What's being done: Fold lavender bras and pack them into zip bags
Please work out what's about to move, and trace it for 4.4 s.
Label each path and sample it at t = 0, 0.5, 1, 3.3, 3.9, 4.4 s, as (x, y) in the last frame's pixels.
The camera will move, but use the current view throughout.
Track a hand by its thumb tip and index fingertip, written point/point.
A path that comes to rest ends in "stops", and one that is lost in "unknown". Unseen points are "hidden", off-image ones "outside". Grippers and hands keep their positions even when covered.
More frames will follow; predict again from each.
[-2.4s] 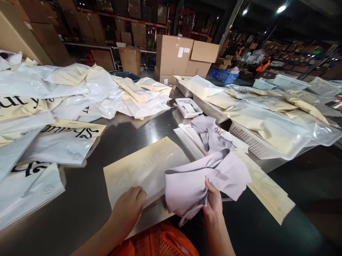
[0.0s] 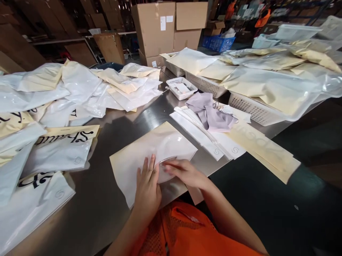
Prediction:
left hand: (150, 182)/(159, 161) (155, 184)/(167, 171) (155, 192)/(170, 177) (110, 185)/(113, 175) unknown
right hand: (170, 164)/(174, 169) (187, 189)/(197, 187) (167, 153)/(163, 154) (175, 147)/(174, 140) (168, 154)/(168, 149) (183, 156)/(183, 160)

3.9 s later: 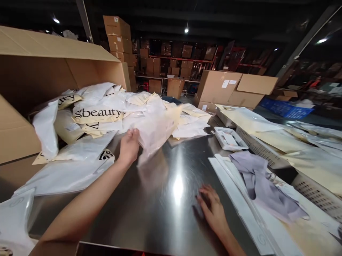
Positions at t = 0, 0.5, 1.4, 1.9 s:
frosted zip bag with yellow edge and label: hidden (175, 183) (169, 184) (186, 195)
right hand: (198, 198)/(197, 193) (215, 212)/(212, 216) (208, 218)/(212, 238) (218, 214)/(228, 222)

